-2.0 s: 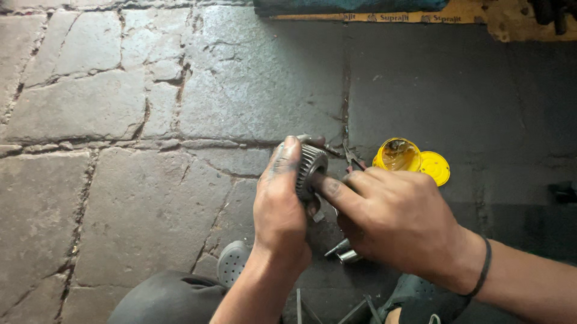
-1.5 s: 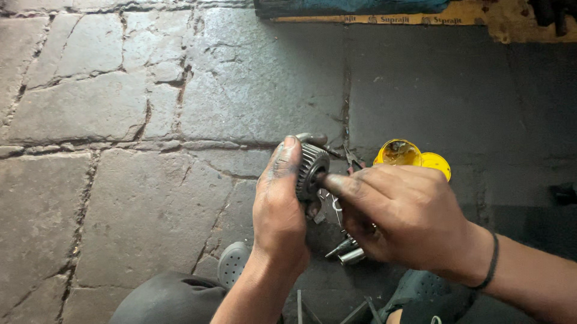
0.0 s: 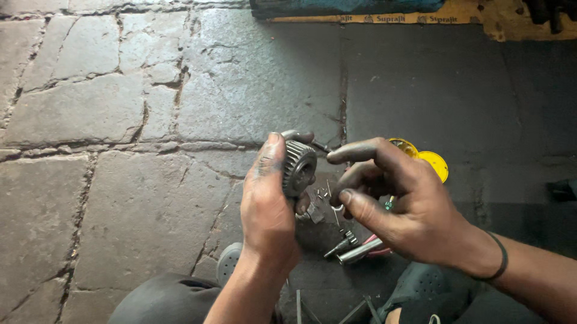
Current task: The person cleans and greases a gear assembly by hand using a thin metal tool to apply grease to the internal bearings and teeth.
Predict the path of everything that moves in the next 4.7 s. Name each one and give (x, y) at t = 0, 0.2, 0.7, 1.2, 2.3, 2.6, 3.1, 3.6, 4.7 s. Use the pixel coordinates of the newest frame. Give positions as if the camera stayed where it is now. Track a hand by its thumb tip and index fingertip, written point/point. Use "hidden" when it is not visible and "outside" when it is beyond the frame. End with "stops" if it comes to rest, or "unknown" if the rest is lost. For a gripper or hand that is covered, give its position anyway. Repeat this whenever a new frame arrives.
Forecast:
toothed metal gear: (299, 168) (302, 169) (286, 167) (294, 170) (286, 172) (288, 158) (286, 166) (306, 174) (311, 172)
left hand: (271, 141)/(304, 141) (275, 142)/(308, 142) (251, 151)/(294, 137) (259, 143)/(312, 154) (255, 145)/(320, 166) (256, 136)/(318, 132) (252, 133)/(328, 148) (289, 150)/(340, 146) (292, 139)/(327, 166)
right hand: (347, 202)/(336, 160) (335, 210)/(319, 171) (401, 153)/(403, 144) (408, 186)/(409, 174) (388, 189)/(401, 194) (382, 178)/(388, 184) (378, 187)/(381, 196) (404, 176)/(409, 177) (407, 183)/(408, 171)

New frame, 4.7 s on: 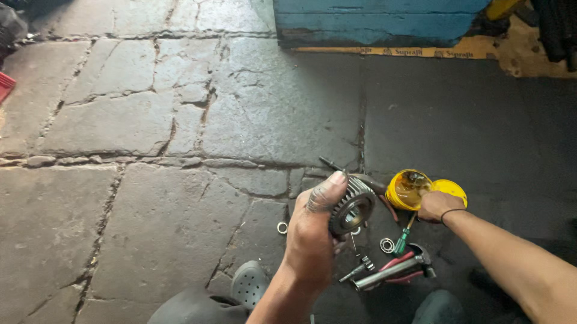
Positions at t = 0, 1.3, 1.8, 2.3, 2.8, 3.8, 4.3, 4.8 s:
toothed metal gear: (352, 208) (328, 199) (337, 205) (355, 203) (383, 224) (383, 224) (378, 220) (376, 220)
thin metal rod: (352, 240) (352, 240) (355, 235) (402, 141) (475, 145) (445, 200) (450, 206) (457, 228)
left hand: (334, 177)/(366, 203) (303, 169)/(352, 186) (314, 176)/(339, 195) (332, 168)/(362, 201) (363, 194)/(390, 215) (371, 198)/(398, 212) (364, 193)/(391, 207) (360, 189)/(387, 214)
right hand: (423, 209)/(423, 197) (355, 240)/(375, 229) (360, 245)/(373, 228) (377, 172)/(384, 136) (432, 196)/(435, 126) (409, 220)/(404, 179) (408, 221)/(407, 181) (401, 223)/(400, 193)

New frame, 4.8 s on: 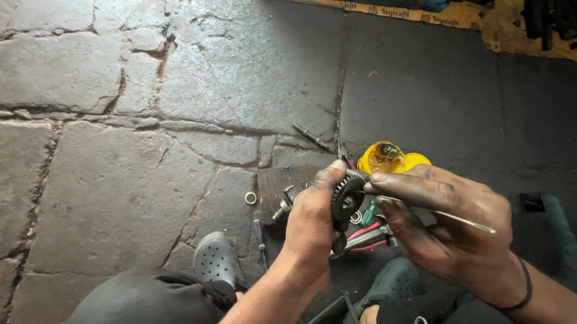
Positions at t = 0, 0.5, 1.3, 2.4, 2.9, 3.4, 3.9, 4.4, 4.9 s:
toothed metal gear: (348, 198) (343, 192) (342, 189) (310, 160) (281, 148) stops
thin metal rod: (433, 212) (415, 175) (413, 160) (399, 159) (371, 178) (373, 172) (376, 168) (396, 154) (421, 132)
left hand: (334, 164)/(359, 191) (325, 162)/(355, 194) (326, 159)/(360, 190) (276, 141)/(328, 146) (237, 131)/(306, 116) (236, 130)/(309, 115) (231, 129)/(313, 118) (235, 137)/(301, 124) (237, 135)/(306, 123)
right hand: (378, 206)/(384, 173) (381, 191)/(381, 152) (382, 180)/(381, 148) (396, 167)/(386, 146) (364, 183)/(354, 173) (368, 176)/(364, 156) (370, 168)/(370, 166) (392, 155)/(398, 145) (407, 144)/(424, 122)

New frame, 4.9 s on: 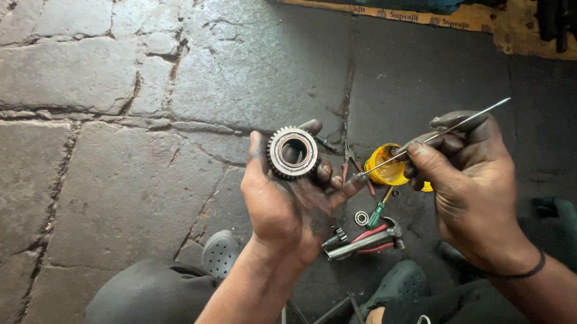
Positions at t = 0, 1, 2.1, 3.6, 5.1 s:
toothed metal gear: (293, 153) (308, 156) (304, 154) (333, 168) (357, 182)
thin metal rod: (433, 138) (417, 145) (439, 129) (469, 176) (454, 191)
left hand: (251, 140)/(318, 128) (264, 131)/(338, 128) (260, 133)/(332, 130) (309, 144)/(354, 135) (332, 153)/(373, 184)
right hand: (419, 149)/(436, 128) (409, 145)/(423, 136) (419, 143)/(440, 118) (455, 178)/(456, 155) (416, 192)/(434, 164)

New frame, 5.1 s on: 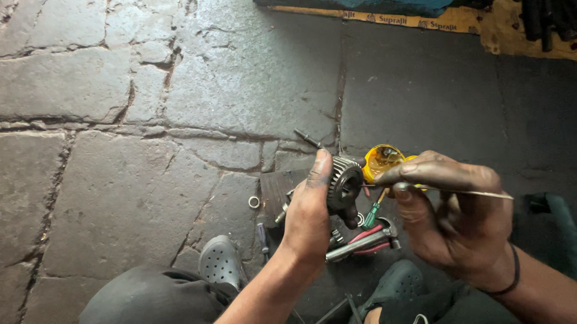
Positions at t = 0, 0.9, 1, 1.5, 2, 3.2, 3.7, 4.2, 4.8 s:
thin metal rod: (433, 189) (436, 167) (437, 169) (434, 178) (428, 178) (411, 189) stops
right hand: (398, 191)/(413, 164) (402, 175)/(419, 150) (405, 177)/(422, 152) (399, 180)/(416, 157) (396, 182)/(411, 157) (378, 192)/(392, 174) stops

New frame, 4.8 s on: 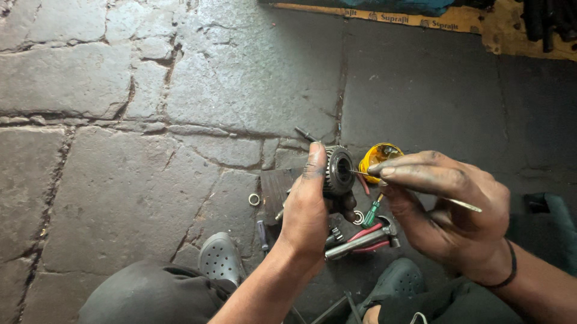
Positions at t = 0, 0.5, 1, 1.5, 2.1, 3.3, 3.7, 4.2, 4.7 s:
toothed metal gear: (339, 171) (339, 171) (322, 163) (288, 146) (286, 146) (288, 147) (282, 145) (298, 150) (333, 172)
thin metal rod: (413, 188) (416, 186) (432, 158) (416, 141) (409, 140) (403, 138) (406, 136) (449, 137) (450, 192)
left hand: (311, 149)/(353, 181) (313, 147)/(352, 182) (291, 143)/(338, 162) (249, 132)/(309, 130) (248, 132)/(309, 129) (249, 129)/(313, 128) (242, 130)/(308, 127) (261, 131)/(314, 127) (312, 147)/(347, 156)
right hand: (379, 189)/(394, 170) (383, 187)/(395, 168) (410, 163)/(420, 142) (405, 148)/(409, 132) (401, 144)/(403, 130) (400, 139)/(402, 124) (401, 140)/(404, 128) (435, 139)/(448, 123) (412, 188)/(431, 162)

